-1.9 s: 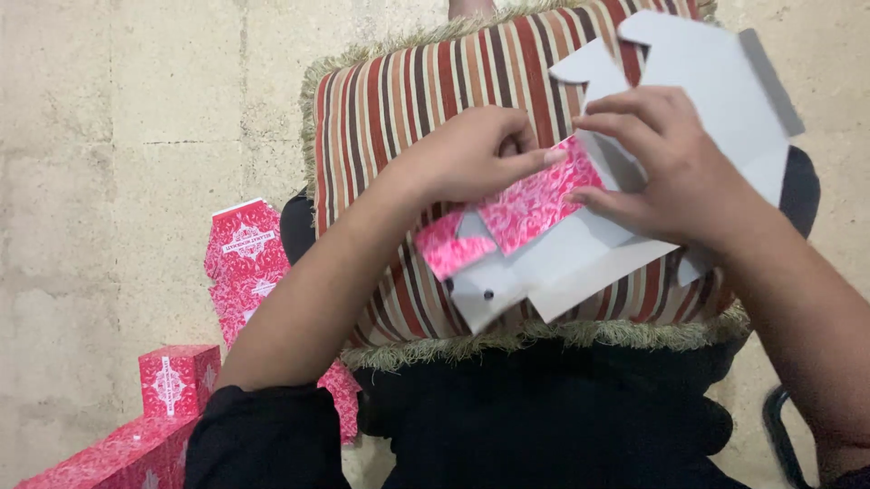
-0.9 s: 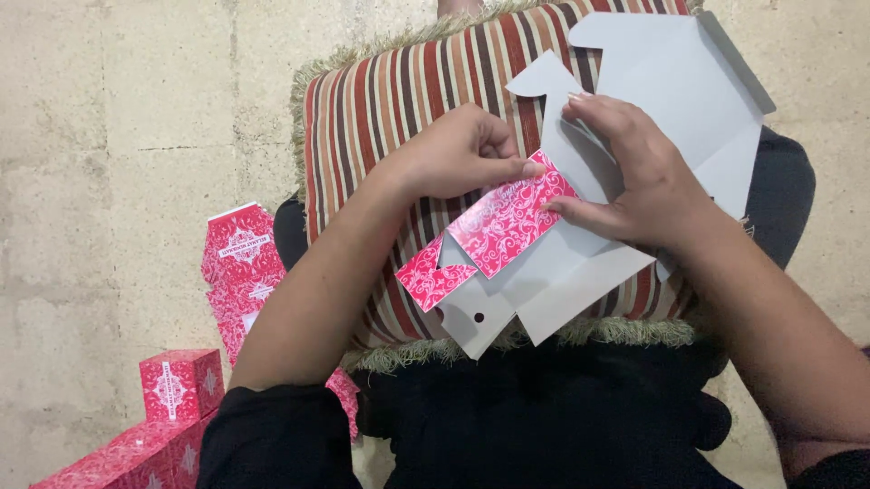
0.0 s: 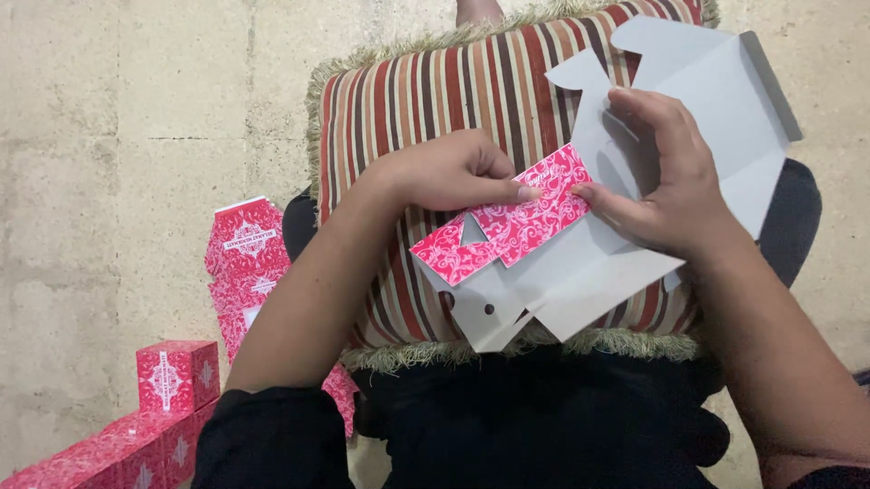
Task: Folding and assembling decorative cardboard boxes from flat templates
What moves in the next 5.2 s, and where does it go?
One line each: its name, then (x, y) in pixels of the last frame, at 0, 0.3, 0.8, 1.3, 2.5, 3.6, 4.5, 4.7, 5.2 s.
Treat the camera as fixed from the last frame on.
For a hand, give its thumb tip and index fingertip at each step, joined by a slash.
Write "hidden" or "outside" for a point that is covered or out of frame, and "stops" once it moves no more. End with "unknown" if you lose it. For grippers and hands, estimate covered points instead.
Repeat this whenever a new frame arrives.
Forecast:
pink patterned cardboard box with white interior: (614, 183) (616, 180) (614, 169) (619, 163) (618, 165) (616, 160) (619, 159) (615, 157) (623, 153)
left hand: (532, 200)/(471, 199) (521, 190)/(462, 191) (494, 185)/(453, 193) (490, 157)/(443, 189) (482, 276)/(470, 257) (522, 238)/(516, 227) (547, 232)/(542, 236) (538, 233)/(536, 226) (547, 241)/(534, 237)
right hand: (577, 192)/(614, 95) (580, 186)/(623, 94) (577, 176)/(620, 93) (584, 169)/(619, 98) (580, 179)/(592, 105) (582, 166)/(592, 96) (584, 166)/(594, 102) (654, 125)/(631, 111) (575, 242)/(560, 202)

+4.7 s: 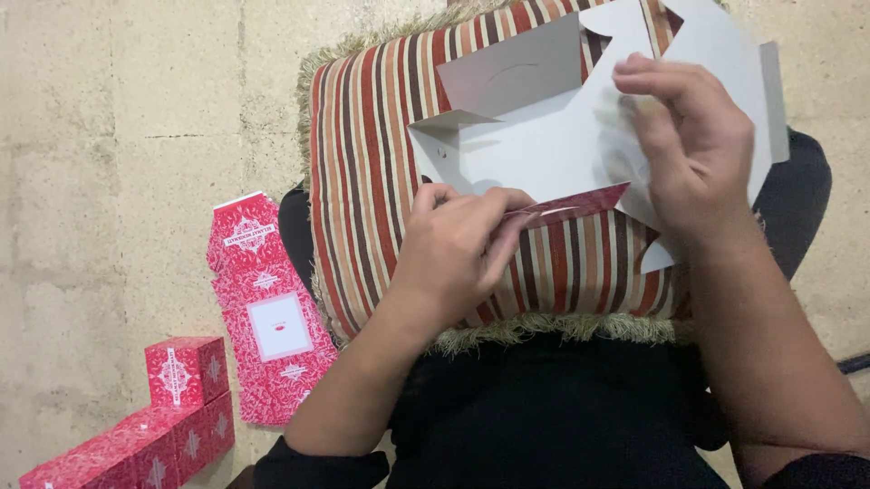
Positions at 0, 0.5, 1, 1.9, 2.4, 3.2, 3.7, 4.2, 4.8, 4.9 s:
pink patterned cardboard box with white interior: (605, 136) (615, 131) (614, 132) (616, 131) (609, 146) (605, 152) (604, 158) (606, 178) (612, 188) (613, 189)
left hand: (527, 218)/(525, 210) (537, 226)/(524, 222) (531, 221)/(512, 221) (527, 193)/(504, 162) (507, 111)/(480, 104) (413, 84)/(386, 52) (459, 75)/(427, 45) (470, 89)/(481, 79) (483, 105)/(502, 88) (490, 122)/(510, 99)
right hand: (646, 100)/(621, 86) (568, 226)/(551, 185) (566, 225)/(563, 196) (565, 236)/(562, 217) unknown

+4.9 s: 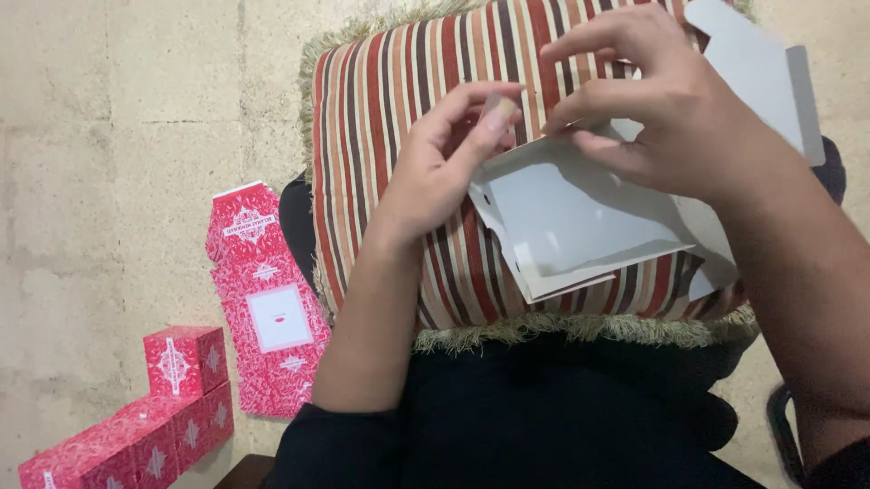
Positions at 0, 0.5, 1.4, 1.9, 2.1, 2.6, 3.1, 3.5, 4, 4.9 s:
pink patterned cardboard box with white interior: (628, 190) (624, 192) (632, 181) (628, 177) (627, 182) (632, 175) (639, 172) (641, 174) (645, 171) (652, 156)
left hand: (502, 118)/(522, 94) (510, 155)/(522, 131) (512, 152)/(528, 127) (511, 147)/(530, 122) (508, 149)/(538, 126) (513, 131)/(518, 121) (515, 119)/(522, 101) (521, 122)/(529, 101) (521, 134)/(540, 109) (511, 127)/(500, 93)
right hand: (563, 124)/(559, 128) (562, 125)/(582, 106) (563, 127)/(611, 124) (566, 131)/(605, 117) (562, 150)/(566, 106) (593, 116)/(581, 85) (598, 102)/(597, 99) (598, 109)/(587, 103) (590, 119)/(587, 90) (555, 103)/(569, 79)

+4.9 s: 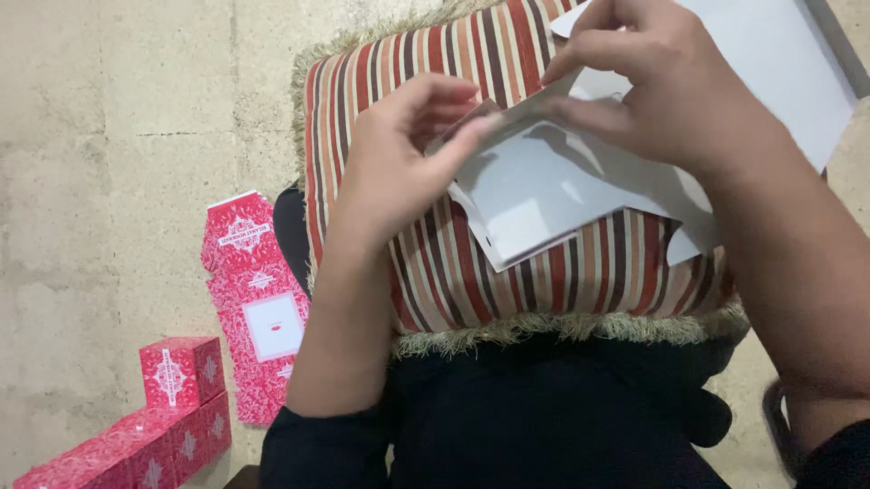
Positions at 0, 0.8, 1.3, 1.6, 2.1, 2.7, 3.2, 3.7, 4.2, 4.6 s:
pink patterned cardboard box with white interior: (628, 156) (612, 155) (608, 155) (609, 157) (613, 160) (609, 168) (612, 169) (599, 161) (600, 143) (593, 127)
left hand: (495, 132)/(484, 99) (447, 129)/(452, 118) (458, 135)/(463, 121) (493, 167)/(486, 139) (481, 158)/(488, 143) (483, 157)/(490, 132) (487, 147)/(490, 122) (496, 170)/(468, 116) (503, 228)/(490, 233) (507, 216)/(493, 218)
right hand: (538, 108)/(550, 84) (536, 107)/(543, 98) (523, 120)/(537, 109) (513, 128)/(522, 120) (498, 152)/(525, 121) (505, 135)/(543, 134) (491, 151)/(535, 136) (677, 94)/outside (760, 121)/(791, 71) (834, 141)/(789, 153)

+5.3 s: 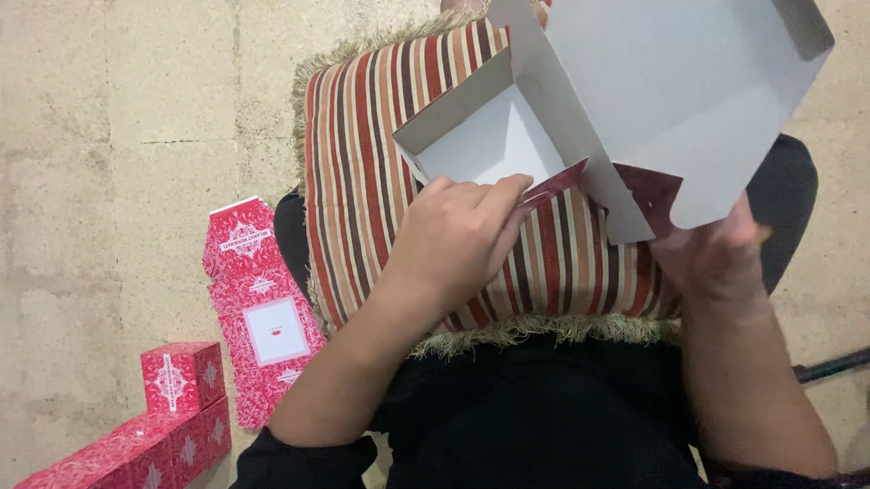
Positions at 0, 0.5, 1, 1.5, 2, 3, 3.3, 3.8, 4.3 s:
pink patterned cardboard box with white interior: (578, 115) (566, 118) (568, 115) (580, 110) (580, 113) (569, 128) (579, 134) (555, 124) (518, 101)
left hand: (521, 205)/(517, 191) (540, 214)/(544, 191) (538, 212)/(525, 208) (532, 216)/(521, 218) (532, 215)/(536, 207) (542, 206)/(537, 211) (568, 225)/(551, 191) (416, 129)/(380, 46) (423, 138)/(435, 114)
right hand: (727, 189)/(686, 115) (593, 244)/(617, 173) (579, 232)/(592, 183) (573, 198)/(624, 163) (578, 195)/(583, 161) (580, 210)/(577, 165) (584, 241)/(593, 182) (569, 268)/(591, 181) (566, 183)/(571, 107)

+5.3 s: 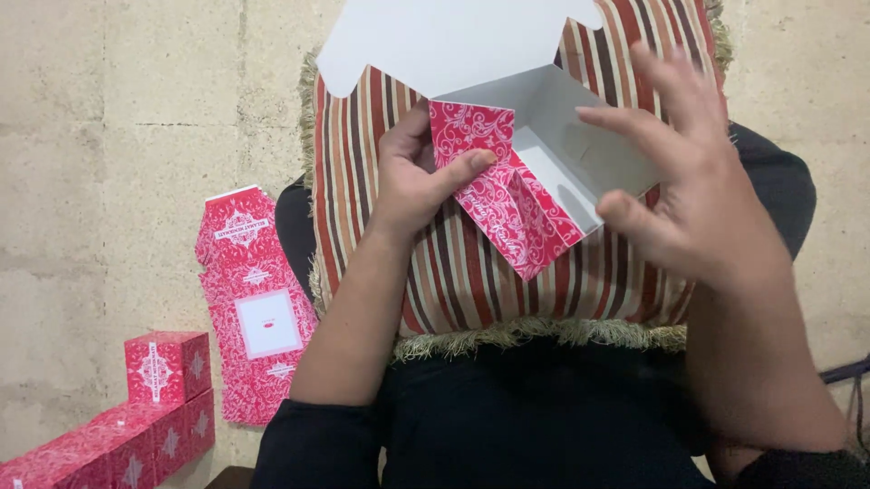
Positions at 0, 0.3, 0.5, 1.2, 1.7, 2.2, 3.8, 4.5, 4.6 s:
pink patterned cardboard box with white interior: (496, 115) (507, 117) (501, 124) (503, 135) (504, 140) (504, 138) (511, 125) (516, 133) (509, 131)
left hand: (490, 159)/(469, 127) (503, 171)/(472, 120) (479, 153)/(471, 151) (493, 182)/(499, 178) (506, 171)/(497, 156) (517, 184)/(505, 165) (495, 164)/(497, 171) (450, 146)/(447, 192) (438, 141)/(432, 201)
right hand: (602, 206)/(585, 114) (525, 241)/(552, 173) (536, 236)/(543, 171) (546, 231)/(521, 183) (537, 229)/(513, 211) (515, 245)/(523, 232) (596, 222)/(620, 93) (687, 84)/(686, 12) (672, 91)/(668, 45)

